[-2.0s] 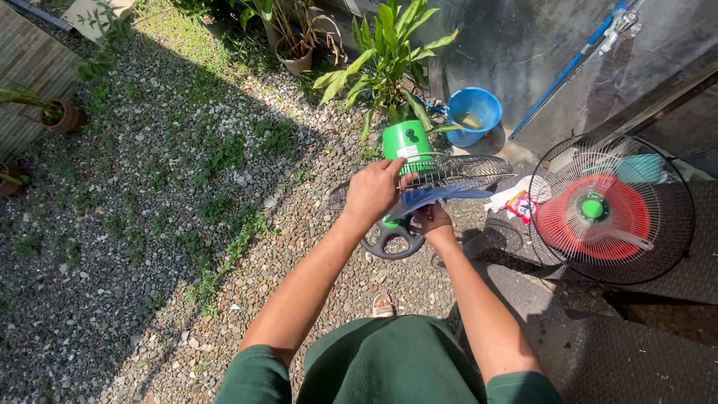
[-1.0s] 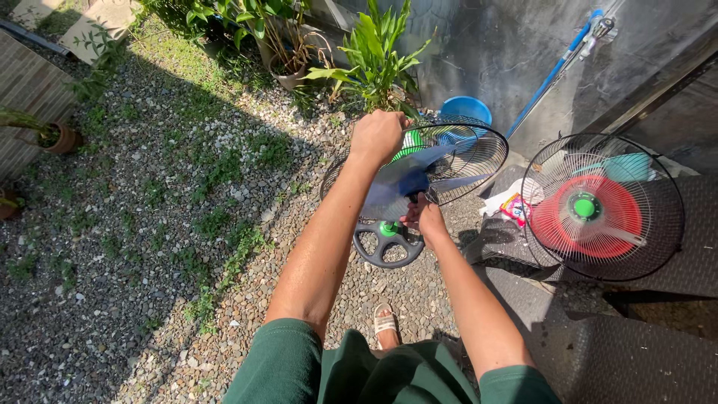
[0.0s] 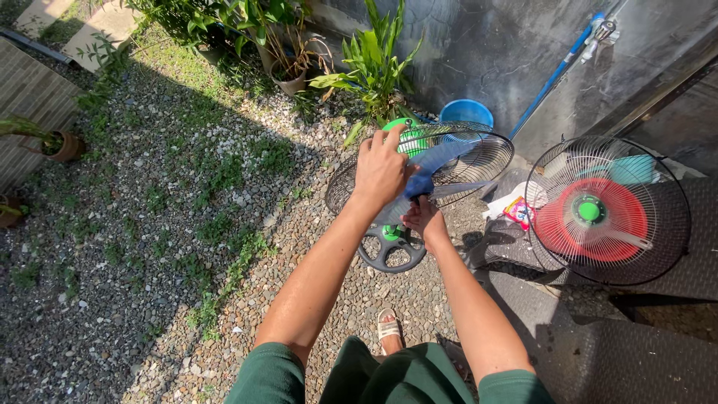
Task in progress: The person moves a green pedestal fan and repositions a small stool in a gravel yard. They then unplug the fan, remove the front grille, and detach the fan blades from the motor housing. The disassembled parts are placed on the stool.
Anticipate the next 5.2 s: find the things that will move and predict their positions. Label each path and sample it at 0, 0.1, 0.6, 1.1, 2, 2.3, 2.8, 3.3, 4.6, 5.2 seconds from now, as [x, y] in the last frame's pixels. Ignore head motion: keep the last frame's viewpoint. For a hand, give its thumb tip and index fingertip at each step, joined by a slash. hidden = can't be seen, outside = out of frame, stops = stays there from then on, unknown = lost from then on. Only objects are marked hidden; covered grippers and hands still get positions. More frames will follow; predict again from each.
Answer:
right hand: [423, 195]/[411, 207] [421, 197]/[413, 209] [416, 199]/[420, 209] [415, 197]/[421, 206] [414, 199]/[425, 208] [413, 200]/[423, 207] [416, 204]/[424, 215] [414, 201]/[424, 211] stops

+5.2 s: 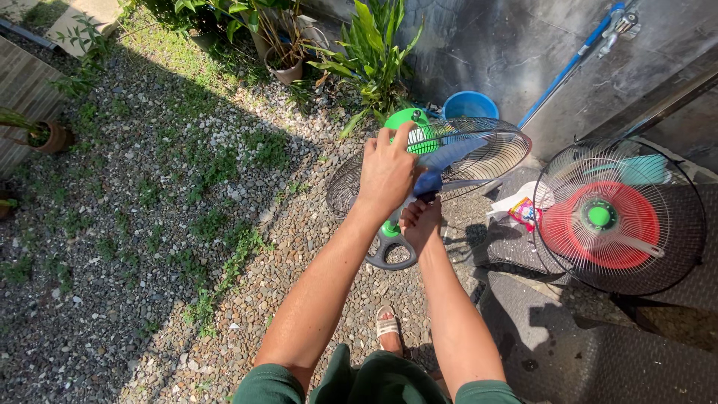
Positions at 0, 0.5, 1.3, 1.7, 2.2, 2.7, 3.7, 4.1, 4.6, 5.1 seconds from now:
right hand: [440, 197]/[423, 209] [432, 208]/[416, 218] [420, 218]/[430, 205] [424, 214]/[423, 209] [445, 211]/[440, 202] [445, 201]/[418, 209] [434, 196]/[421, 206] [442, 199]/[418, 211] [438, 200]/[426, 207] [436, 199]/[420, 206]

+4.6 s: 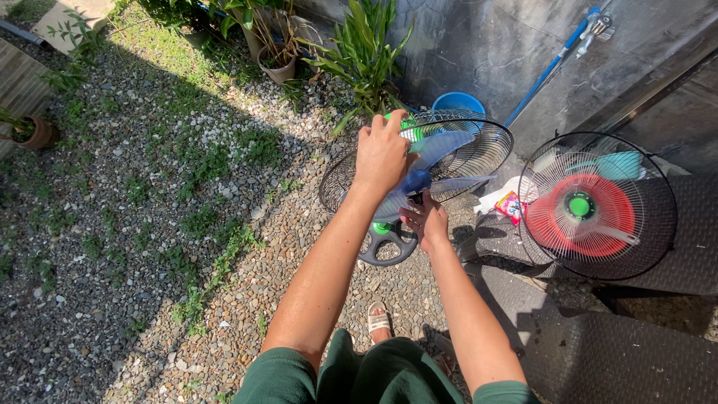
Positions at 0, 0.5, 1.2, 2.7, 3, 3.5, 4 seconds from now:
black fan blade cap: [417, 198] [418, 199] [418, 201] [423, 203] [432, 216] [523, 238] [552, 260]
left hand: [414, 159]/[402, 152] [415, 161]/[402, 153] [415, 162]/[401, 155] [415, 163]/[403, 156] [416, 164]/[401, 157] [406, 169]/[395, 158] [390, 167]/[372, 151]
right hand: [428, 192]/[417, 199] [427, 191]/[411, 199] [430, 192]/[419, 196] [419, 203]/[424, 200] [442, 216]/[429, 215] [521, 239]/[522, 236] [548, 259]/[552, 257]

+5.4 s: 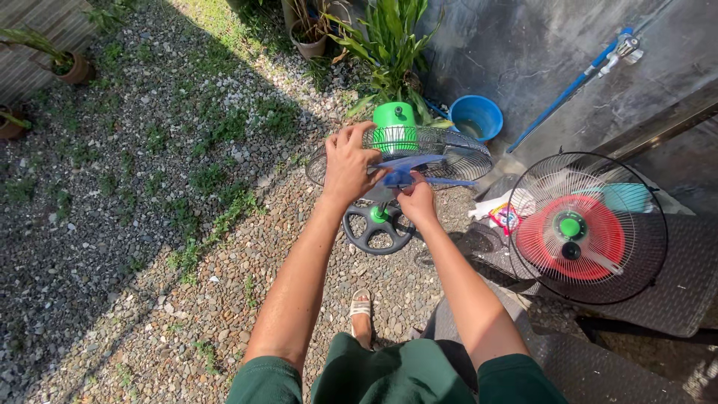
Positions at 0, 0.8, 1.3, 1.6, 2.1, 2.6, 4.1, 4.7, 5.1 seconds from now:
green pedestal fan: [395, 151] [399, 147] [401, 147] [401, 154] [396, 175] [396, 175] [396, 175] [408, 139] [414, 137]
blue three-blade fan propeller: [398, 176] [400, 179] [405, 214] [445, 232] [542, 256] [602, 250] [598, 219] stops
black grille lock nut: hidden hidden hidden hidden hidden [399, 183] [399, 183] [416, 162] [418, 155]
left hand: [388, 172]/[375, 165] [398, 169]/[379, 149] [384, 158]/[383, 144] [388, 171]/[387, 163] [484, 212]/[477, 205] [495, 225]/[502, 228] [381, 230]/[376, 230] [416, 129]/[404, 118] [437, 116]/[422, 108]
right hand: [394, 192]/[412, 172] [401, 191]/[413, 174] [411, 226]/[419, 208] [458, 234]/[456, 226] [535, 262]/[542, 252] [585, 268]/[594, 256] [477, 215]/[478, 210] [401, 171]/[420, 168] [403, 160]/[422, 169]

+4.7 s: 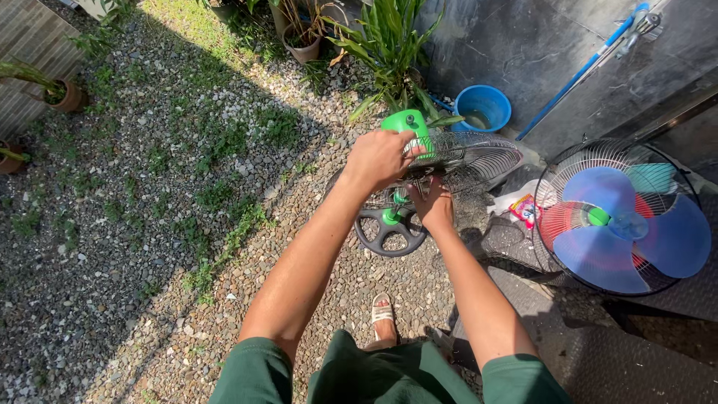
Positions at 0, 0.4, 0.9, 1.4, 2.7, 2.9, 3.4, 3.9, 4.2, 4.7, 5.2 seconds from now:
green pedestal fan: [415, 159] [420, 155] [424, 156] [423, 155] [419, 155] [420, 152] [399, 162] [408, 154] [410, 151] [404, 152] [403, 151]
black grille lock nut: [424, 177] [426, 169] [429, 172] [427, 171] [417, 167] [417, 167] [401, 180] [404, 174] stops
left hand: [424, 151]/[409, 138] [445, 134]/[427, 125] [439, 134]/[420, 133] [426, 136]/[415, 132] [447, 143]/[429, 125] [451, 139]/[438, 103] [413, 180]/[387, 180] [415, 172]/[400, 178] [412, 172]/[393, 175] [411, 170]/[390, 178] [413, 177]/[404, 190]
right hand: [408, 187]/[428, 180] [409, 175]/[430, 182] [416, 178]/[428, 187] [409, 178]/[416, 191] [443, 167]/[458, 171] [456, 138]/[483, 106] [434, 130]/[454, 131] [424, 140]/[451, 138] [424, 137]/[450, 138] [425, 129]/[451, 133] [435, 131]/[456, 131]

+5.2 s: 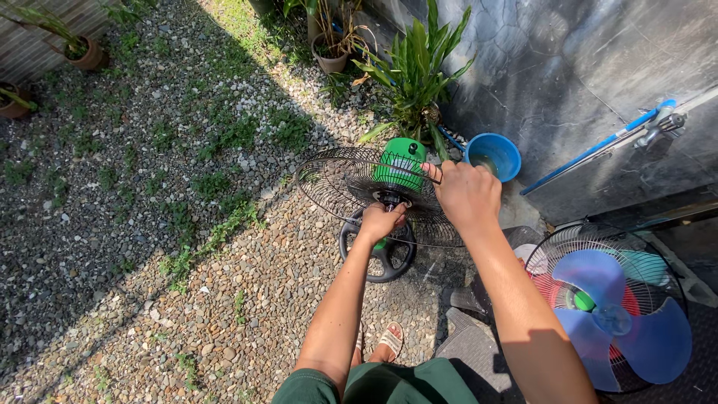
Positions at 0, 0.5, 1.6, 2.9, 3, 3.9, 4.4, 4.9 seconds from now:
green pedestal fan: [396, 182] [397, 182] [400, 196] stops
black grille lock nut: [390, 201] [392, 202] [397, 213] [399, 209] [399, 209] [399, 213] [400, 216] [393, 217]
left hand: [403, 206]/[393, 217] [385, 202]/[397, 209] [407, 216]/[396, 226] [416, 219]/[408, 216] [409, 211]/[409, 215] [408, 213]/[408, 225] [410, 218]/[407, 231] [405, 222]/[381, 218]
right hand: [430, 171]/[450, 175] [425, 168]/[447, 176] [447, 203]/[461, 192] [441, 198]/[464, 191] [443, 198]/[465, 192] [461, 212]/[473, 197] [460, 213]/[472, 196] [435, 207]/[453, 191]

